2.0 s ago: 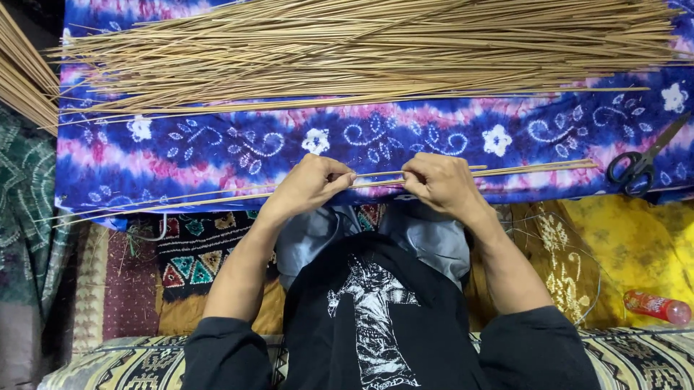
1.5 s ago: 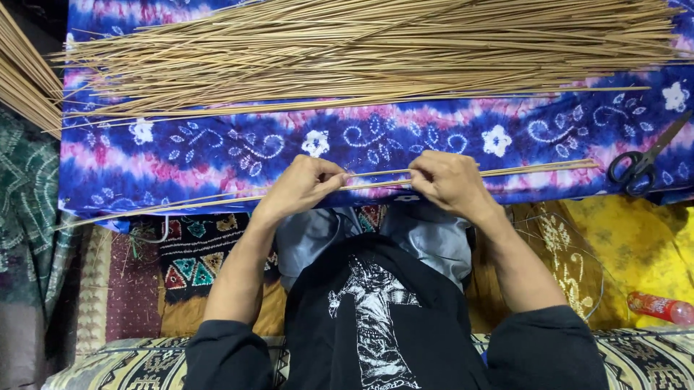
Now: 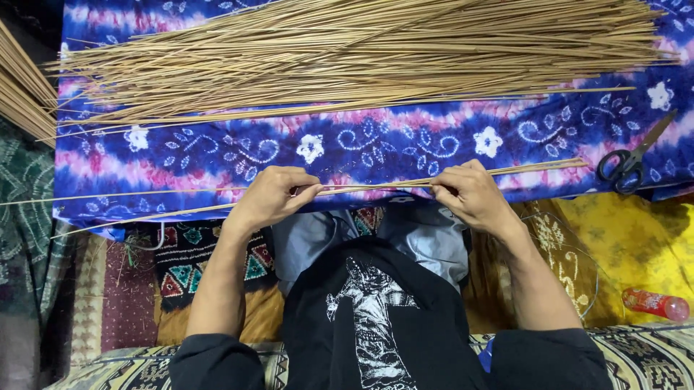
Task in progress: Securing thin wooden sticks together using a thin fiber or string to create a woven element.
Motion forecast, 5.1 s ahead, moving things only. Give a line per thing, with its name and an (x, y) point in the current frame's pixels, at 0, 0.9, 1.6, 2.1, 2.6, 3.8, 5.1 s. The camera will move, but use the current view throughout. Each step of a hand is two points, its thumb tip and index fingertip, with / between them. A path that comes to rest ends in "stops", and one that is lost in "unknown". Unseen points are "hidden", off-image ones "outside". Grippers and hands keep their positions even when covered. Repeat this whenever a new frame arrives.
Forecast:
thin wooden stick: (239, 188) (240, 201) (257, 191) (257, 188) (286, 195) (265, 188) (287, 197)
left hand: (319, 187)/(323, 189) (355, 196)/(357, 194) (364, 194)/(363, 192) (354, 198)/(352, 197) (372, 201)/(370, 201) (347, 196)/(344, 196) (359, 200)/(356, 199)
right hand: (433, 187)/(435, 193) (444, 189)/(443, 192) (435, 193)/(432, 181) (418, 199)/(420, 203) (382, 204)/(385, 207) (395, 202)/(399, 207) (397, 203)/(398, 200)

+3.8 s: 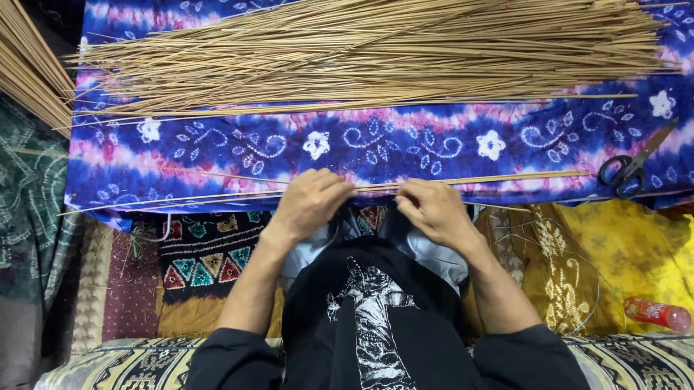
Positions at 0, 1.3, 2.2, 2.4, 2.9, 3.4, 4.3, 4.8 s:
thin wooden stick: (271, 181) (292, 191) (294, 183) (291, 185) (297, 189) (297, 189) (289, 194) (291, 196)
left hand: (351, 192)/(348, 192) (362, 196)/(359, 195) (370, 190)/(370, 191) (365, 190)/(364, 192) (371, 193)/(366, 195) (367, 193)/(363, 195) (372, 199)/(369, 201) (372, 199)/(371, 201)
right hand: (398, 199)/(401, 205) (399, 201)/(401, 198) (391, 196)/(392, 197) (410, 195)/(407, 194) (408, 199)/(406, 197) (417, 198)/(416, 199) (393, 201)/(394, 205) (403, 205)/(403, 208)

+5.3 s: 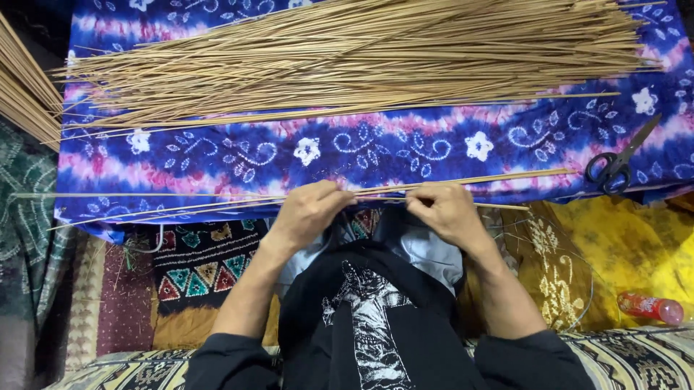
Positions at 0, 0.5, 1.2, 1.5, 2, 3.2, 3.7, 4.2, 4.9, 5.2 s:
thin wooden stick: (273, 196) (271, 193) (280, 201) (267, 198) (263, 196) (271, 201) (273, 203) (271, 201) (286, 201) (270, 198)
left hand: (349, 199)/(346, 200) (348, 195)/(343, 198) (366, 210)/(362, 212) (340, 202)/(335, 203) (334, 199)/(331, 201) (345, 207)/(341, 208) (352, 208)/(348, 210) (350, 208)/(344, 208) (366, 209)/(361, 211) (343, 202)/(339, 204)
right hand: (406, 199)/(406, 204) (412, 197)/(410, 202) (377, 213)/(380, 218) (411, 201)/(409, 206) (408, 201)/(406, 205) (393, 208)/(391, 211) (394, 211)/(390, 212) (402, 209)/(399, 212) (375, 212)/(373, 217) (407, 202)/(402, 206)

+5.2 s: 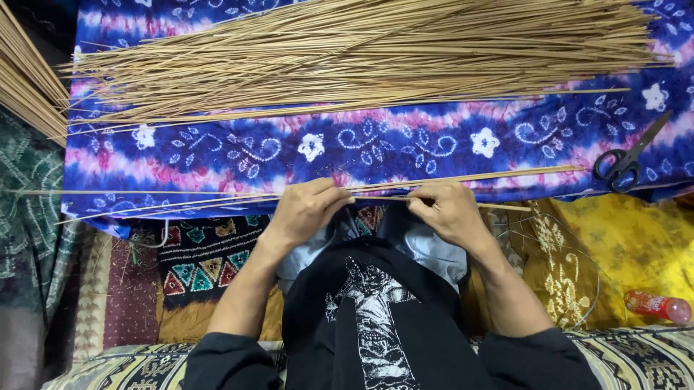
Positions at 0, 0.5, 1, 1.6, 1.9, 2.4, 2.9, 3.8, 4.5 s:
thin wooden stick: (274, 194) (279, 193) (286, 196) (307, 198) (315, 213) (333, 211) (333, 212) (350, 203) (364, 207)
left hand: (347, 198)/(343, 201) (353, 195)/(349, 198) (369, 202)/(365, 204) (321, 201)/(319, 201) (376, 213)/(374, 211) (368, 212)/(369, 210) (356, 213)/(357, 212) (331, 204)/(334, 203) (341, 212)/(340, 208)
right hand: (411, 199)/(407, 203) (409, 200)/(405, 202) (397, 205)/(392, 209) (441, 199)/(436, 201) (380, 211)/(382, 219) (402, 209)/(403, 216) (407, 210)/(408, 215) (430, 201)/(429, 204) (413, 208)/(414, 209)

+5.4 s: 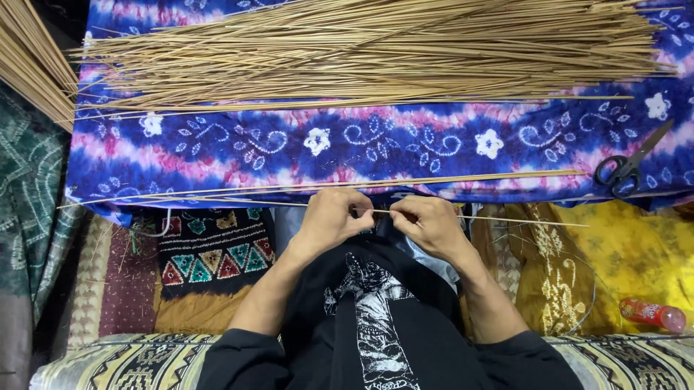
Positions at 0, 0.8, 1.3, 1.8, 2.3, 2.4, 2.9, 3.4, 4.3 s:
thin wooden stick: (358, 210) (371, 214) (397, 208) (375, 214) (414, 204) (408, 210) (409, 210) (392, 211) (420, 207)
left hand: (374, 212)/(373, 209) (360, 218)/(359, 214) (329, 216)/(331, 212) (357, 221)/(352, 219) (330, 216)/(330, 213) (343, 219)/(340, 216) (333, 222)/(333, 220) (357, 217)/(353, 216) (346, 213)/(345, 211)
right hand: (391, 212)/(389, 214) (398, 215)/(397, 218) (423, 208)/(421, 211) (403, 213)/(402, 217) (433, 204)/(434, 205) (418, 211)/(418, 214) (418, 211)/(418, 215) (408, 214)/(408, 217) (429, 209)/(430, 211)

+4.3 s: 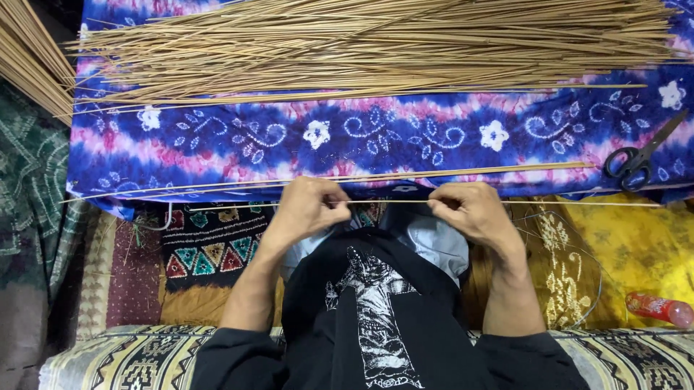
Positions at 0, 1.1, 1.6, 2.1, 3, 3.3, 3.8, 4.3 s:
thin wooden stick: (421, 202) (431, 202) (428, 212) (435, 208) (426, 220) (448, 213) (453, 218) (473, 209)
left hand: (345, 208)/(345, 206) (345, 216)/(341, 215) (377, 221)/(369, 220) (345, 218)/(346, 214) (371, 228)/(370, 223) (353, 219)/(357, 214) (387, 221)/(387, 215) (334, 208)/(343, 201)
right hand: (431, 203)/(431, 205) (432, 204)/(435, 205) (395, 212)/(401, 221) (413, 212)/(415, 215) (381, 223)/(383, 226) (409, 214)/(407, 216) (397, 216)/(394, 219) (440, 205)/(431, 209)

